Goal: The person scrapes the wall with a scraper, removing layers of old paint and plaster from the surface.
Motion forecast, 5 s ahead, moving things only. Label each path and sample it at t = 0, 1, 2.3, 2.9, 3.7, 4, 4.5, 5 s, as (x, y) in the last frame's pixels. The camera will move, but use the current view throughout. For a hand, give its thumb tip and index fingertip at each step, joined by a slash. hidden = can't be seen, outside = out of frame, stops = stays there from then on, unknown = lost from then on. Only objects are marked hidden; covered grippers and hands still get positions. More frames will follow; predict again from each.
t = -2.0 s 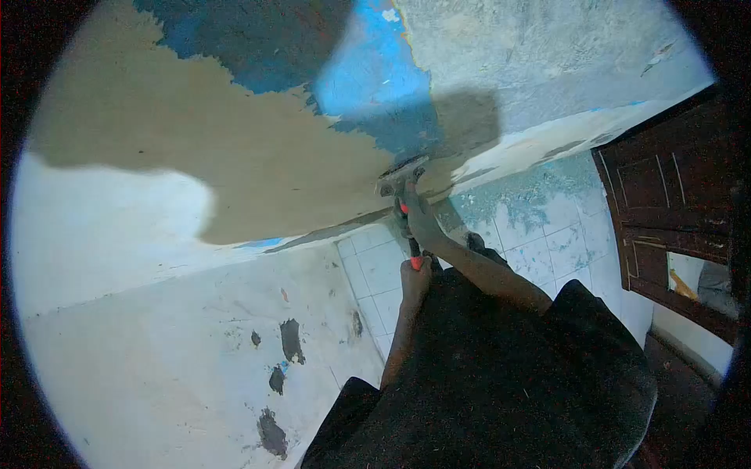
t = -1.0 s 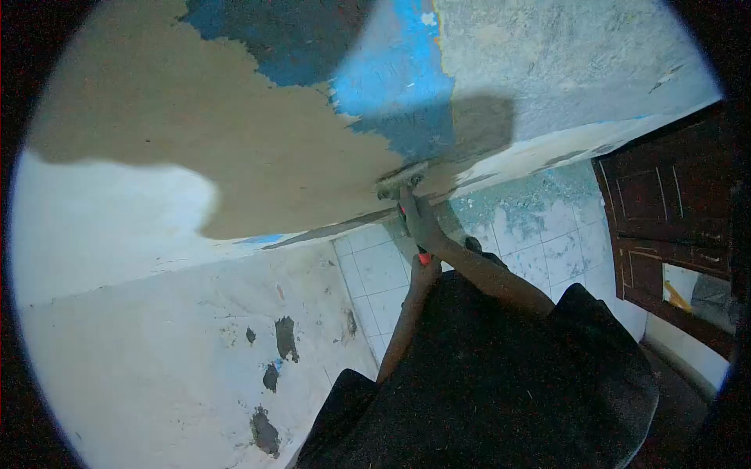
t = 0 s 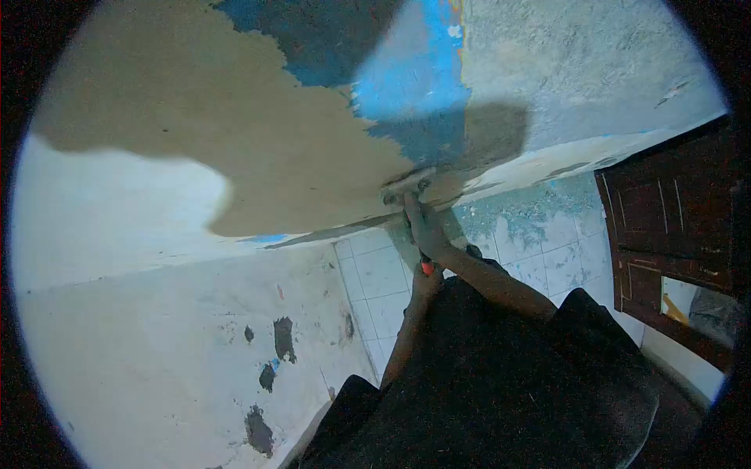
left hand: (442, 260)/(438, 264) (451, 263)/(449, 266) (452, 261)/(452, 266) (448, 258)/(447, 262) (456, 257)/(455, 262) (460, 262)/(460, 262) (452, 260)/(450, 261) (454, 260)/(449, 258)

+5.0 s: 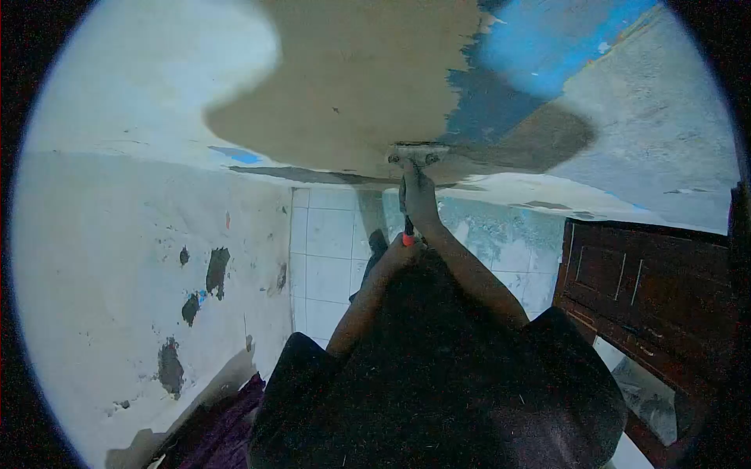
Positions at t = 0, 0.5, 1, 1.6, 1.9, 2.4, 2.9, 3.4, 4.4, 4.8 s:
left hand: (424, 243)/(417, 240) (427, 240)/(423, 243) (423, 243)/(420, 246) (422, 241)/(424, 243) (424, 244)/(417, 250) (414, 243)/(407, 252) (414, 238)/(410, 243) (413, 240)/(408, 248) stops

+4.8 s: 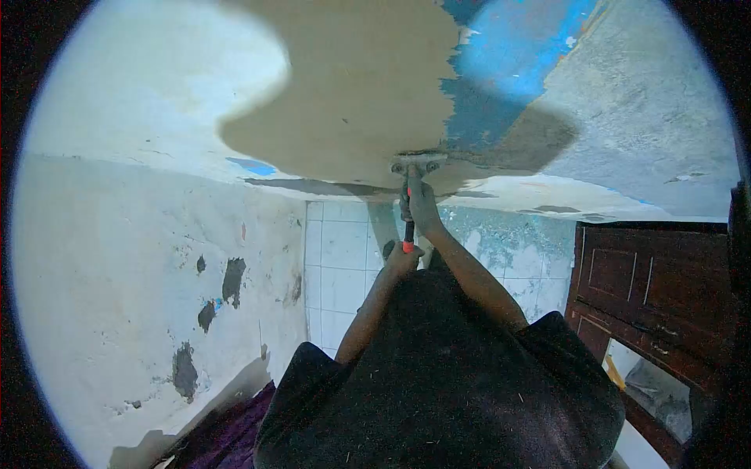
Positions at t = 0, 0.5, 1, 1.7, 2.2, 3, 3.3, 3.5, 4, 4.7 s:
paint scraper with black and orange handle: (410, 198) (414, 194) (414, 198) (418, 198) (418, 186) (426, 202) (420, 198) (421, 196) stops
left hand: (422, 249)/(417, 257) (424, 247)/(420, 253) (419, 246)/(414, 252) (422, 248)/(419, 253) (425, 240)/(420, 242) (429, 252)/(429, 256) (417, 249)/(422, 261) stops
right hand: (414, 170)/(408, 198) (419, 169)/(413, 196) (425, 170)/(416, 196) (423, 169)/(419, 196) (421, 162)/(417, 189) (427, 190)/(424, 203) (423, 188)/(415, 203) (424, 184)/(418, 203) (428, 178)/(421, 201) (432, 178)/(424, 202)

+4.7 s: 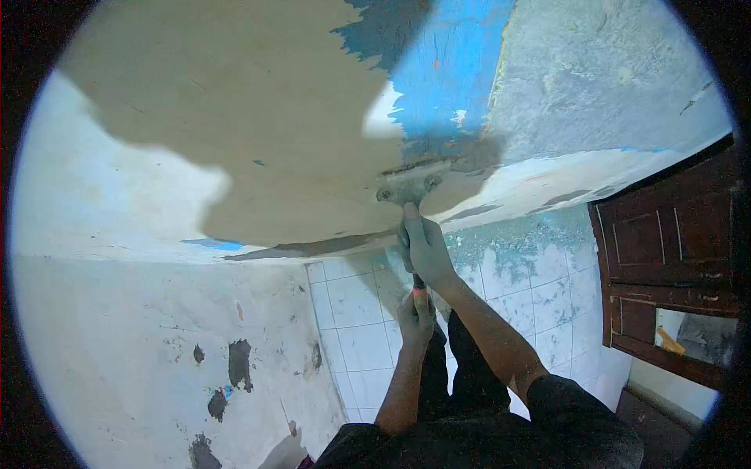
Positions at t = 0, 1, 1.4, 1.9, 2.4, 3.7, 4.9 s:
paint scraper with black and orange handle: (412, 229) (413, 231) (410, 224) (404, 210) (395, 223) (376, 233) (373, 232)
left hand: (421, 291)/(428, 304) (423, 289)/(431, 300) (419, 280)/(426, 292) (419, 274)/(428, 287) (389, 299)/(387, 301) (321, 328)/(321, 290) (318, 325)/(319, 290)
right hand: (410, 207)/(409, 241) (415, 208)/(411, 239) (409, 202)/(406, 234) (406, 190)/(404, 226) (419, 188)/(399, 230) (422, 192)/(384, 230) (432, 186)/(384, 233)

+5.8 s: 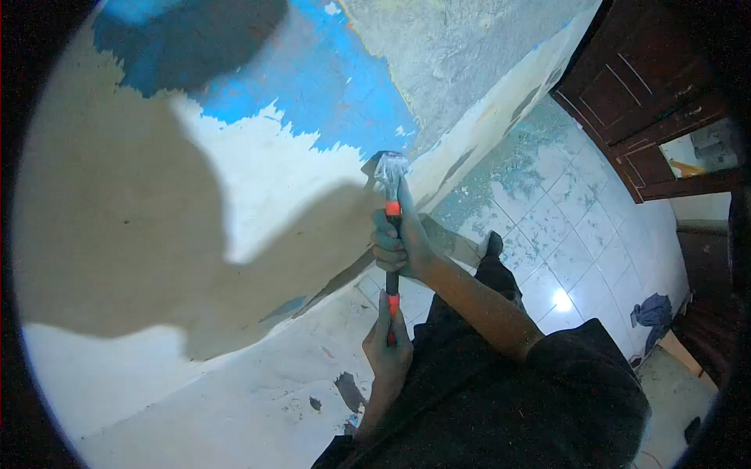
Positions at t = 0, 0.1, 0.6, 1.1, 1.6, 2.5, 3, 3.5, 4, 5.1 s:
paint scraper with black and orange handle: (393, 234) (396, 234) (395, 232) (395, 229) (397, 233) (398, 228) (405, 224) (405, 228) (404, 230) (414, 217)
left hand: (398, 311)/(383, 289) (402, 313)/(385, 291) (395, 310)/(381, 288) (395, 305)/(383, 282) (402, 306)/(389, 287) (396, 305)/(385, 286) (404, 303)/(391, 284) (408, 304)/(394, 286) (410, 304)/(394, 286) (434, 280)/(425, 271)
right hand: (407, 184)/(400, 234) (410, 183)/(402, 232) (410, 183)/(401, 230) (414, 179)/(400, 223) (412, 180)/(403, 228) (417, 180)/(406, 227) (420, 176)/(411, 222) (418, 177)/(413, 226) (416, 181)/(411, 229) (414, 181)/(418, 225)

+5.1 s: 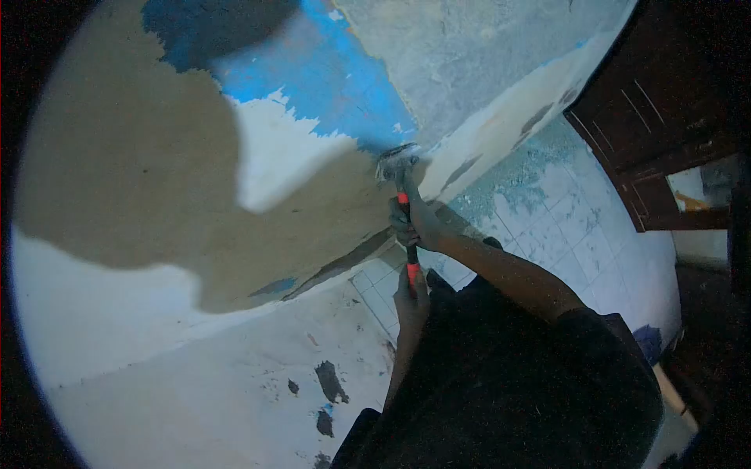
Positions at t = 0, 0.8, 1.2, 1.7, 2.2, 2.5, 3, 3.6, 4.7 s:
paint scraper with black and orange handle: (406, 211) (440, 194) (441, 195) (437, 187) (441, 192) (433, 187) (434, 191) (436, 191) (443, 188)
left hand: (419, 275)/(413, 266) (485, 221)/(487, 221) (485, 217)/(487, 218) (484, 214)/(485, 214) (489, 218)/(489, 217) (484, 214)/(481, 213) (484, 220)/(483, 218) (487, 223)/(483, 224) (502, 207)/(501, 206)
right hand: (409, 176)/(408, 218) (423, 182)/(440, 200) (423, 180)/(437, 198) (420, 177)/(431, 195) (424, 182)/(436, 196) (417, 176)/(430, 193) (416, 181)/(436, 197) (418, 183)/(435, 203) (421, 181)/(450, 194)

